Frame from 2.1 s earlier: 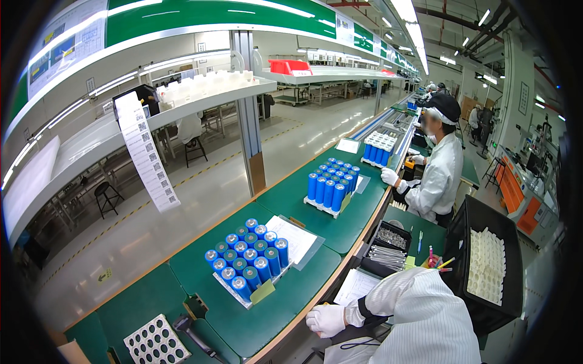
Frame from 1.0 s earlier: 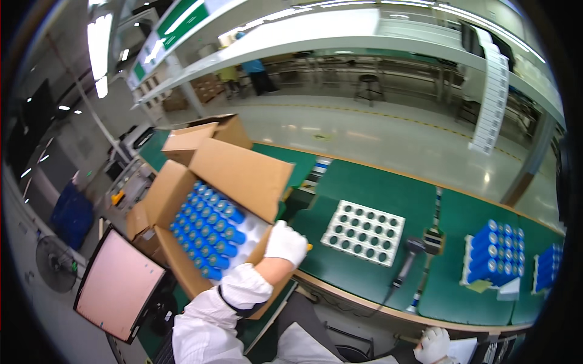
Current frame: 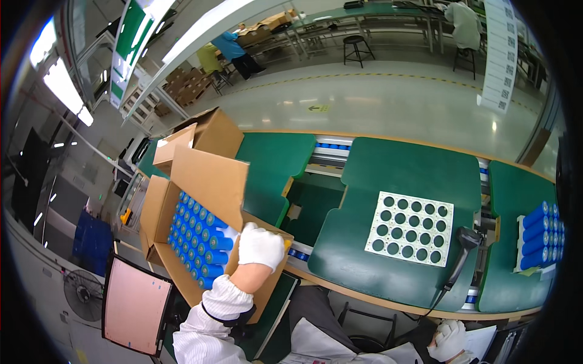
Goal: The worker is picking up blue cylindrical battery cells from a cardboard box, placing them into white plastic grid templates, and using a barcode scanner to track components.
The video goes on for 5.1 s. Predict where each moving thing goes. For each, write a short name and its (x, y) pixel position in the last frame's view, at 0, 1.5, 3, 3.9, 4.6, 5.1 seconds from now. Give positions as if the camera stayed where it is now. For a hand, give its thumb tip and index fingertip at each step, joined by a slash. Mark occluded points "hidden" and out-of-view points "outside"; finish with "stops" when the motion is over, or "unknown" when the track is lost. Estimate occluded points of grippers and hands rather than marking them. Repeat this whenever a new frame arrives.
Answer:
open cardboard box of cells: (208, 232) (198, 248) (203, 249) (214, 246) stops
black barcode scanner: (462, 253) (462, 253) (462, 253) (462, 253) (483, 241) (481, 238)
left hand: (278, 242)/(272, 247) (262, 299)/(246, 291) (198, 304)/(206, 296) (212, 290)/(196, 267) (243, 248)/(234, 230) (243, 248)/(233, 233)
right hand: (433, 343)/(437, 335) (264, 261)/(300, 228) (234, 252)/(236, 225) (315, 275)/(323, 245) (465, 264)/(481, 241) (470, 260)/(484, 240)

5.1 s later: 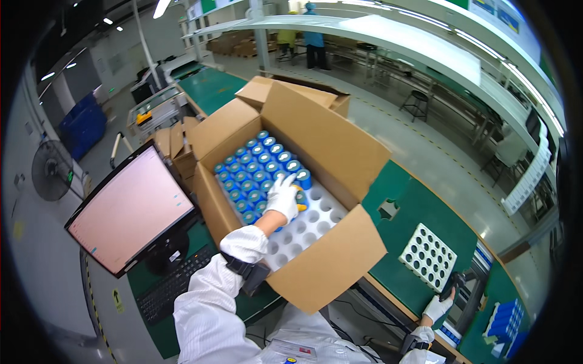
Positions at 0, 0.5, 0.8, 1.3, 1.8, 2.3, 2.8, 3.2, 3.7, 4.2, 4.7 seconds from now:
blue battery cell: hidden (288, 192) (324, 205) (394, 232) (438, 226) stops
blue battery cell: hidden hidden hidden hidden hidden (283, 213) (282, 203) (308, 200) (364, 225) (447, 239) (447, 237)
left hand: (300, 209)/(297, 191) (284, 186)/(278, 173) (297, 186)/(312, 189) (358, 219)/(361, 210) (286, 221)/(285, 190) (282, 224)/(282, 205) (284, 198)/(272, 186) (285, 186)/(300, 193) (331, 207)/(344, 214) (268, 234)/(271, 213) (266, 228)/(264, 208)
right hand: (439, 298)/(454, 287) (439, 296)/(455, 284) (441, 283)/(453, 268) (408, 236)/(410, 224) (436, 221)/(448, 221) (432, 217)/(443, 218) (430, 219)/(441, 220) (398, 233)/(412, 211) (373, 233)/(381, 216) (448, 235)/(459, 232) (446, 233)/(456, 229)

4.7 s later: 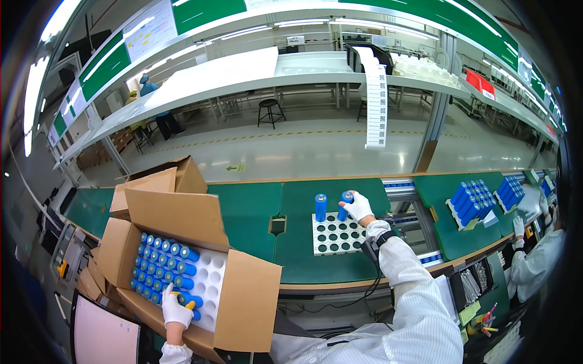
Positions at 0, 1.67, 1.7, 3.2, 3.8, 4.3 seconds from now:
blue battery cell: (189, 299) (346, 225) (350, 220) (367, 205) stops
blue battery cell: hidden hidden hidden (236, 261) (253, 278) (330, 214)
blue battery cell: hidden hidden hidden (189, 268) (189, 268) (191, 251)
left hand: (193, 307)/(180, 294) (197, 285)/(189, 269) (190, 290)/(183, 275) (204, 260)/(223, 256) (238, 264)/(256, 278) (201, 255)/(190, 245)
right hand: (340, 204)/(348, 193) (342, 226)/(348, 215) (348, 221)/(355, 211) (271, 274)/(266, 240) (270, 288)/(262, 256) (331, 204)/(347, 191)

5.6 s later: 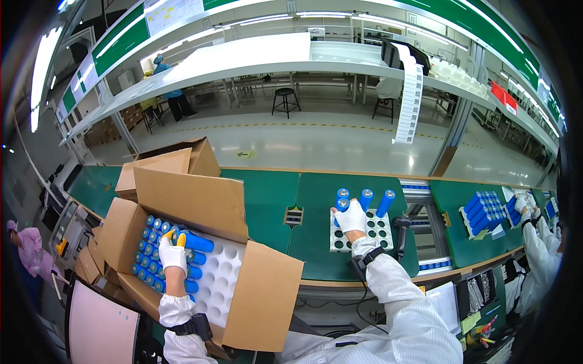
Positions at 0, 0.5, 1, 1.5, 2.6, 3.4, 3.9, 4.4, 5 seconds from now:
blue battery cell: (194, 241) (198, 243) (207, 239) (209, 236) (279, 239) (366, 211) stops
blue battery cell: hidden hidden hidden hidden hidden (193, 256) (183, 244) (222, 244) (255, 256)
left hand: (183, 235)/(175, 230) (176, 234)/(179, 233) (184, 233)/(190, 231) (184, 235)/(193, 233) (202, 235)/(201, 238) (195, 261)/(182, 251) (161, 236)/(161, 236) (210, 247)/(212, 236) (229, 235)/(244, 255)
right hand: (333, 210)/(350, 204) (331, 211)/(347, 205) (339, 192)/(349, 193) (327, 189)/(334, 168) (285, 241)/(293, 220) (359, 211)/(371, 204) (357, 212)/(370, 208) (347, 211)/(364, 189) (255, 271)/(257, 241)

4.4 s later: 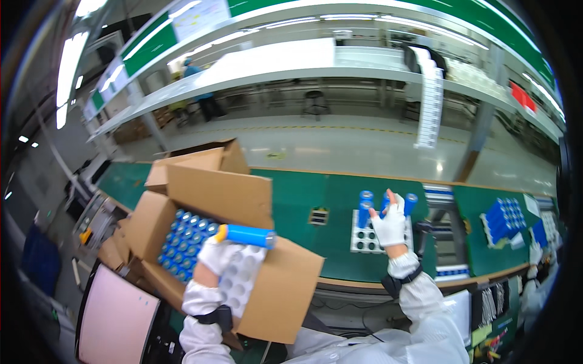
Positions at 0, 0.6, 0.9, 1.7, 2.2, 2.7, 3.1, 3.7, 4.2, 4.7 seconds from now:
blue battery cell: (248, 237) (277, 247) (362, 228) (411, 212) (412, 211) (409, 215) stops
blue battery cell: hidden hidden hidden (211, 264) (204, 264) (194, 259) (314, 222) (361, 220) (369, 223) (363, 223)
left hand: (236, 240)/(239, 230) (255, 231)/(268, 250) (219, 238)/(222, 242) (211, 269)/(202, 252) (193, 260)/(185, 253) (194, 227)/(203, 228) (298, 191)/(309, 202) (283, 239)/(278, 232) (213, 283)/(203, 271) (192, 276)/(183, 265)
right hand: (369, 212)/(385, 191) (277, 263)/(281, 235) (350, 233)/(368, 221) (399, 211)/(414, 210) (399, 215)/(411, 214) (416, 230)/(432, 216) (373, 262)/(383, 235) (369, 219)/(378, 207) (365, 224)/(374, 212) (358, 225)/(367, 212)

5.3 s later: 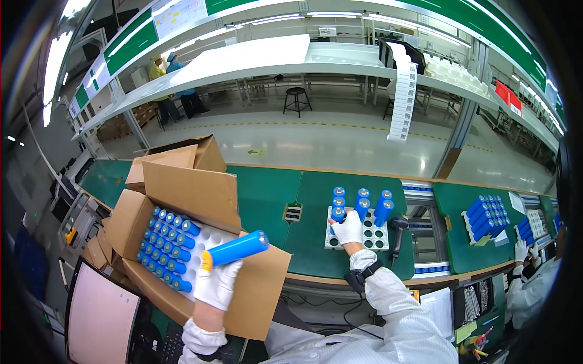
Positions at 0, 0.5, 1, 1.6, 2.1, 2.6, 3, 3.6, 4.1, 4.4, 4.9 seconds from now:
blue battery cell: (237, 248) (278, 245) (329, 242) (363, 222) stops
blue battery cell: (181, 285) (181, 285) (181, 285) (182, 284) (177, 283) (200, 245) (308, 251) (389, 222) (390, 223) (389, 222) (384, 222)
blue battery cell: hidden hidden hidden hidden hidden hidden (177, 286) (174, 279) (174, 276) (173, 275) (167, 278)
left hand: (201, 253)/(219, 244) (239, 249)/(262, 247) (232, 259)/(225, 243) (187, 291)/(175, 274) (175, 291)/(167, 279) (173, 251)/(190, 244) (267, 254)/(285, 249) (184, 292)/(176, 277) (180, 283)/(174, 272) (177, 284)/(167, 271) (166, 285)/(161, 274)
right hand: (330, 222)/(344, 214) (314, 245)/(324, 218) (329, 244)/(336, 231) (357, 223)/(371, 215) (353, 222)/(366, 222) (349, 222)/(368, 206) (315, 256)/(316, 234) (380, 223)/(392, 218) (386, 222)/(393, 215) (382, 224)/(393, 221) (376, 223)/(388, 221)

